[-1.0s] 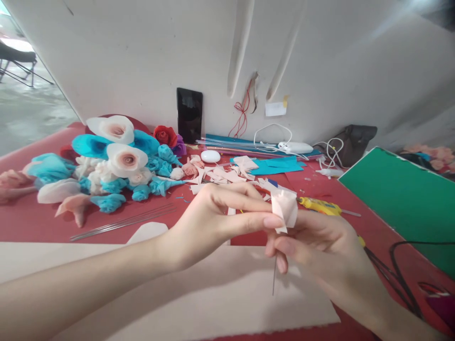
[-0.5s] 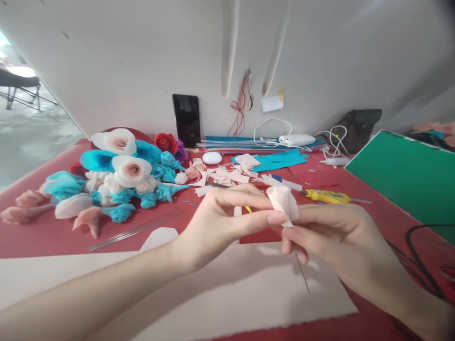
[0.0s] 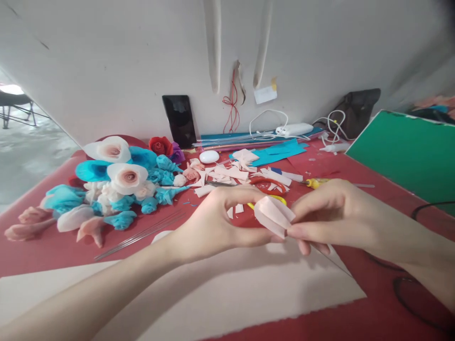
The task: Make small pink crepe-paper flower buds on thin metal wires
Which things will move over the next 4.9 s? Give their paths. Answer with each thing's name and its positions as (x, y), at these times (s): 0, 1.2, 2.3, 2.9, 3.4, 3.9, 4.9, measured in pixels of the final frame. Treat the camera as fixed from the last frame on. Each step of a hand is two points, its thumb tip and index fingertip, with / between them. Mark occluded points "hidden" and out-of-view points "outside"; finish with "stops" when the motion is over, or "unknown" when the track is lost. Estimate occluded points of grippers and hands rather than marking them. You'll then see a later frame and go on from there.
pink crepe-paper bud on a thin wire: (274, 216) (242, 188) (247, 211) (261, 220) (259, 225) (286, 228) (274, 224)
left hand: (283, 239)/(285, 224) (245, 198)/(253, 196) (258, 214)/(261, 216) (264, 226)/(265, 225) (266, 225)/(269, 224) (275, 226)/(283, 235) (268, 224)/(277, 229)
right hand: (282, 234)/(287, 250) (287, 220)/(291, 226) (282, 179)/(281, 181) (271, 222)/(262, 226) (271, 224)/(270, 229) (288, 230)/(286, 232) (292, 229)/(281, 219)

